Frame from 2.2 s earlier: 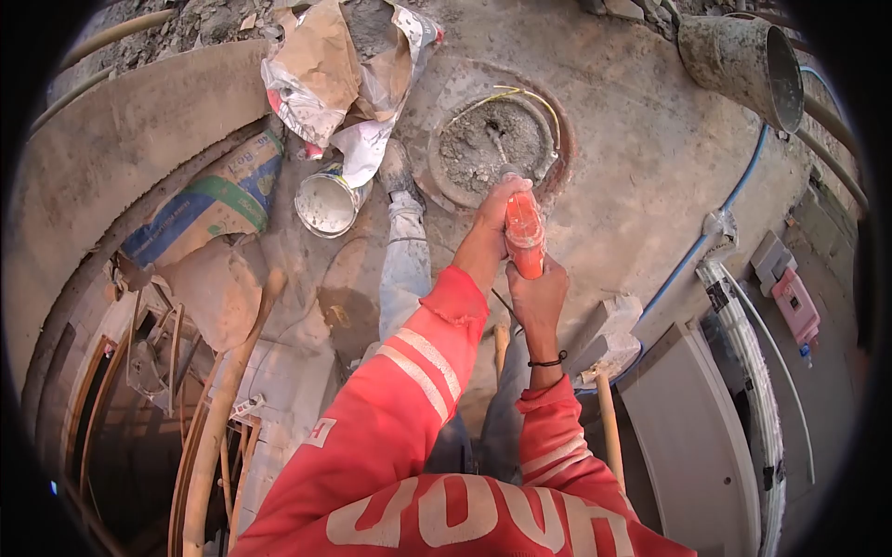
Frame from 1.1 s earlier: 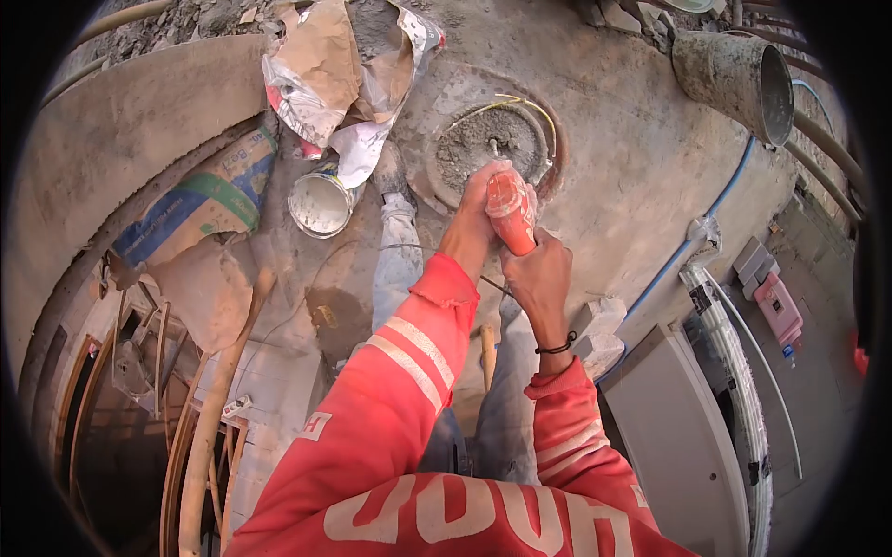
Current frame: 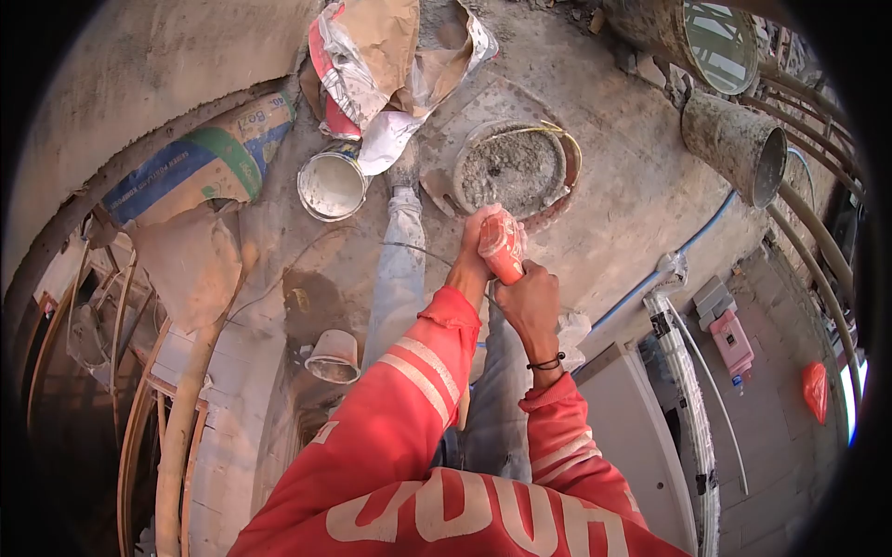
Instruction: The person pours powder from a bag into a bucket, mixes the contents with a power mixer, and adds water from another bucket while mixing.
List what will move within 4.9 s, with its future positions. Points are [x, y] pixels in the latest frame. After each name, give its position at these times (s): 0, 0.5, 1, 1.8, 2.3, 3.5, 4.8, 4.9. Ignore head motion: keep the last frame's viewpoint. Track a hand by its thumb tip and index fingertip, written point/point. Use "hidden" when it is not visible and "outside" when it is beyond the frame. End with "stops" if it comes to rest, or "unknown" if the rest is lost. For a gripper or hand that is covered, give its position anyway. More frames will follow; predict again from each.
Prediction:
orange power drill mixer: [500, 241] [505, 261] [511, 256] [568, 235] [573, 252] [534, 279] [508, 270] [510, 267]
left hand: [497, 205]/[505, 221] [497, 220]/[511, 234] [507, 213]/[518, 228] [568, 193]/[568, 209] [574, 210]/[572, 224] [546, 245]/[541, 254] [515, 232]/[515, 240] [516, 230]/[515, 238]
right hand: [503, 278]/[515, 276] [509, 295]/[519, 291] [514, 290]/[523, 285] [567, 272]/[571, 269] [568, 283]/[570, 282] [519, 308]/[523, 302] [499, 301]/[505, 295] [501, 301]/[506, 296]

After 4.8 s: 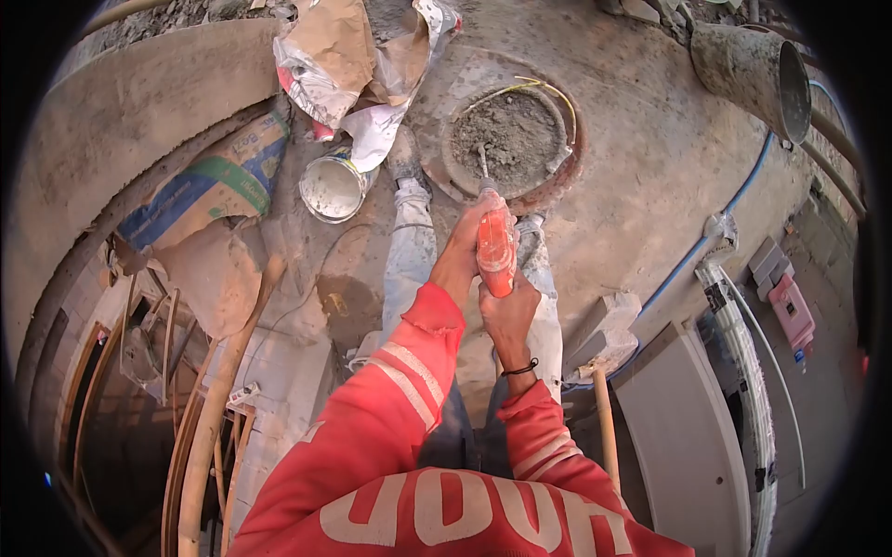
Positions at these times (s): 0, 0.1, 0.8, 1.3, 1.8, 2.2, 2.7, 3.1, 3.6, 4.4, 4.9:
orange power drill mixer: [495, 244] [496, 241] [501, 226] [516, 212] [516, 208] [537, 196] [559, 216] [552, 238] [512, 262] [503, 246] [527, 206]
left hand: [496, 200]/[500, 210] [498, 198]/[501, 208] [497, 178]/[503, 193] [512, 162]/[516, 178] [512, 159]/[519, 176] [533, 148]/[533, 164] [560, 171]/[556, 183] [550, 193]/[546, 203] [520, 228]/[524, 237] [507, 212]/[518, 221] [524, 158]/[531, 173]
right hand: [487, 280]/[497, 273] [489, 280]/[498, 274] [494, 266]/[502, 258] [510, 248]/[518, 244] [515, 246]/[523, 240] [532, 239]/[542, 235] [546, 254]/[552, 258] [536, 269]/[540, 273] [499, 299]/[507, 290] [496, 281]/[506, 276] [527, 248]/[536, 243]

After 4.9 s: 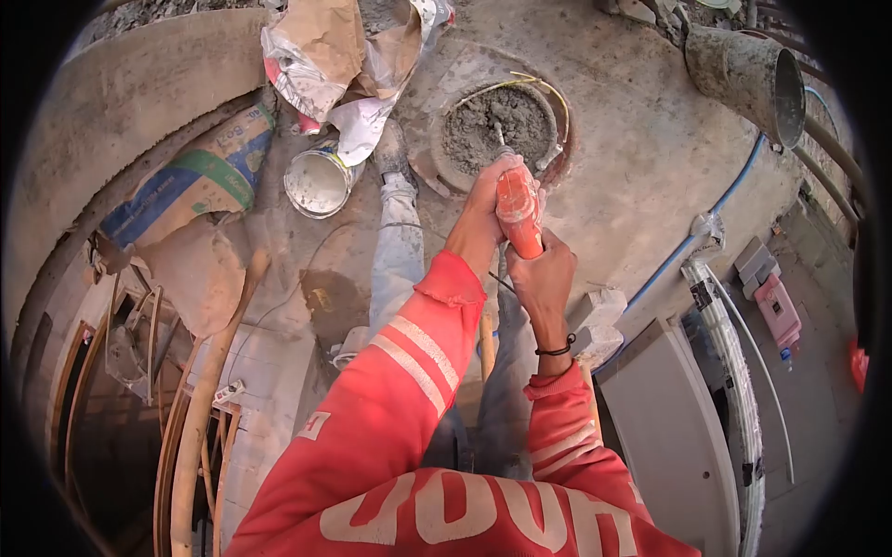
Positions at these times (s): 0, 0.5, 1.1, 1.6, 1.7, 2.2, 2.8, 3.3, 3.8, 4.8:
orange power drill mixer: [519, 205] [542, 193] [552, 212] [535, 233] [518, 225] [502, 234] [510, 243] [523, 252] [523, 253] [480, 238]
small white paint bucket with label: [321, 181] [321, 181] [321, 181] [321, 181] [321, 181] [321, 179] [332, 205] [418, 170] [438, 161] [308, 176]
left hand: [516, 156]/[523, 171] [537, 147]/[535, 160] [547, 169]/[538, 175] [537, 191]/[534, 200] [489, 190]/[488, 203] [325, 200]/[321, 202] [316, 241]/[301, 231] [388, 205]/[370, 195] [424, 196]/[398, 184] [305, 209]/[298, 211]
right hand: [518, 247]/[527, 242] [533, 233]/[544, 236] [531, 249]/[535, 253] [509, 272]/[511, 273] [502, 272]/[506, 272] [477, 280]/[485, 278] [480, 277]/[489, 272] [495, 294]/[498, 291] [495, 295]/[499, 291] [465, 288]/[478, 277]

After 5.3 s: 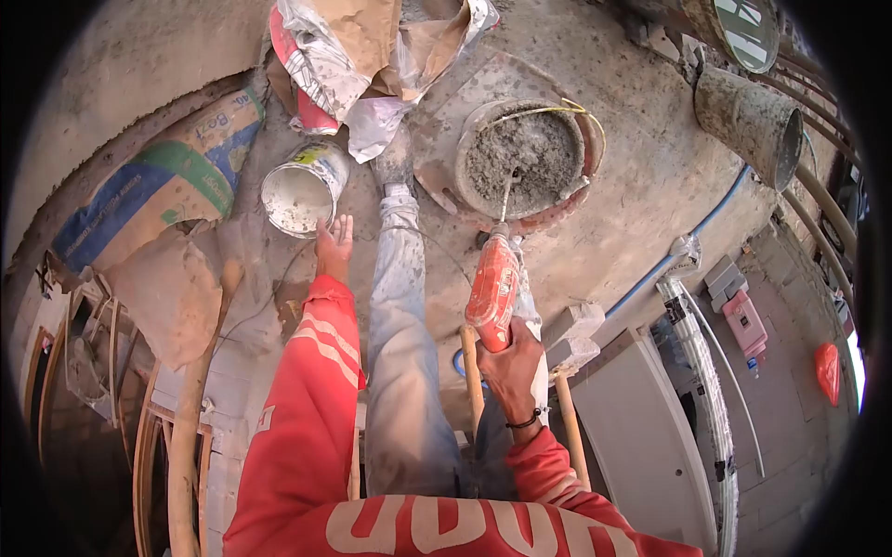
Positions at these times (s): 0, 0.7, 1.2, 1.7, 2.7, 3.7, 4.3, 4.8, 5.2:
orange power drill mixer: [493, 283] [523, 273] [601, 263] [584, 268] [528, 262] [602, 263] [567, 261] [556, 257] [575, 244]
left hand: [320, 221]/[329, 222] [529, 234]/[533, 238] [615, 224]/[603, 227] [598, 228]/[588, 233] [522, 214]/[537, 224] [613, 225]/[603, 231] [580, 217]/[572, 222] [563, 209]/[556, 219] [583, 198]/[576, 212]
right hand: [487, 337]/[499, 329] [521, 319]/[534, 309] [596, 298]/[598, 290] [577, 308]/[580, 299] [541, 314]/[551, 298] [596, 303]/[596, 295] [565, 305]/[570, 290] [557, 306]/[564, 290] [576, 293]/[577, 279]

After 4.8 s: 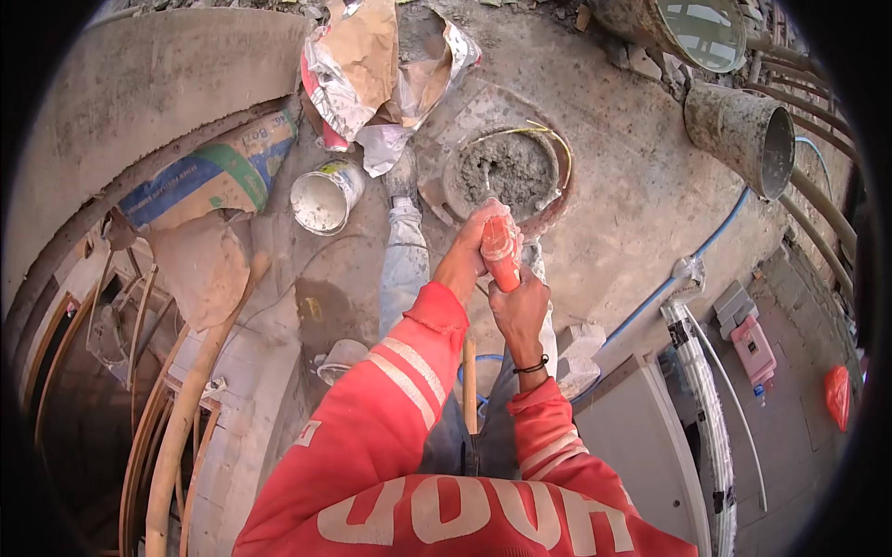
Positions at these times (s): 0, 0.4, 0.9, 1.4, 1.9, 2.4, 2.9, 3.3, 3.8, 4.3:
orange power drill mixer: [500, 244] [518, 234] [536, 236] [526, 247] [518, 258] [518, 267] [507, 274] [494, 271] [478, 257] [510, 252]
left hand: [506, 205]/[502, 214] [525, 197]/[519, 208] [544, 205]/[534, 208] [533, 213]/[522, 217] [524, 220]/[521, 229] [521, 232]/[521, 243] [510, 242]/[511, 250] [493, 236]/[497, 243] [482, 221]/[486, 225] [511, 216]/[512, 224]
right hand: [499, 284]/[509, 273] [516, 273]/[522, 264] [530, 273]/[534, 272] [520, 284]/[525, 277] [513, 293]/[517, 284] [510, 301]/[514, 295] [500, 309]/[506, 301] [488, 303]/[497, 297] [479, 292]/[491, 286] [501, 286]/[508, 285]

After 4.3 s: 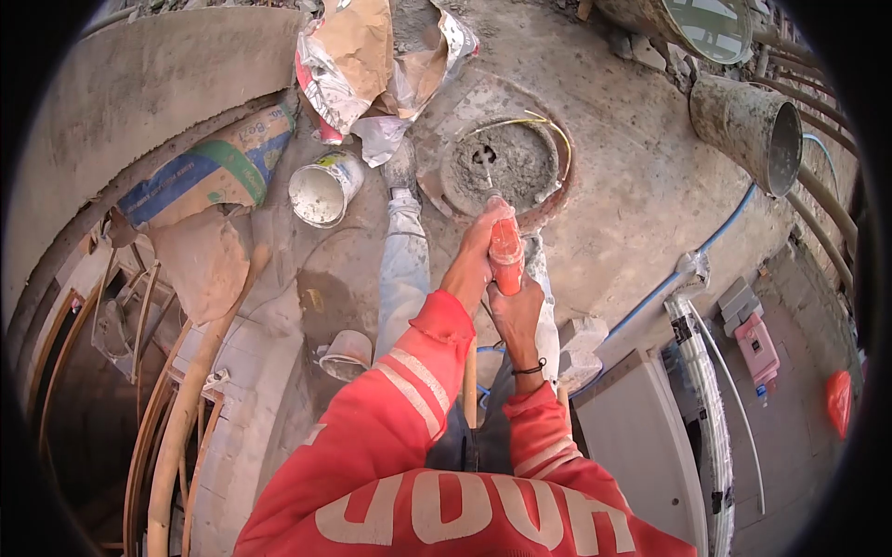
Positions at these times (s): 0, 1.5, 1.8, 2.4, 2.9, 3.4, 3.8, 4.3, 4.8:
orange power drill mixer: [505, 246] [499, 266] [491, 271] [464, 273] [456, 259] [475, 261] [478, 264] [480, 255] [502, 247]
left hand: [506, 209]/[508, 218] [501, 233]/[505, 241] [494, 240]/[499, 246] [462, 244]/[476, 248] [456, 227]/[472, 228] [475, 226]/[487, 232] [476, 233]/[490, 239] [479, 220]/[493, 227] [506, 211]/[510, 219]
right hand: [495, 281]/[503, 280] [491, 300]/[499, 294] [481, 308]/[493, 303] [457, 310]/[472, 311] [456, 292]/[470, 293] [474, 294]/[484, 289] [474, 299]/[486, 293] [481, 290]/[493, 287] [496, 280]/[509, 276]

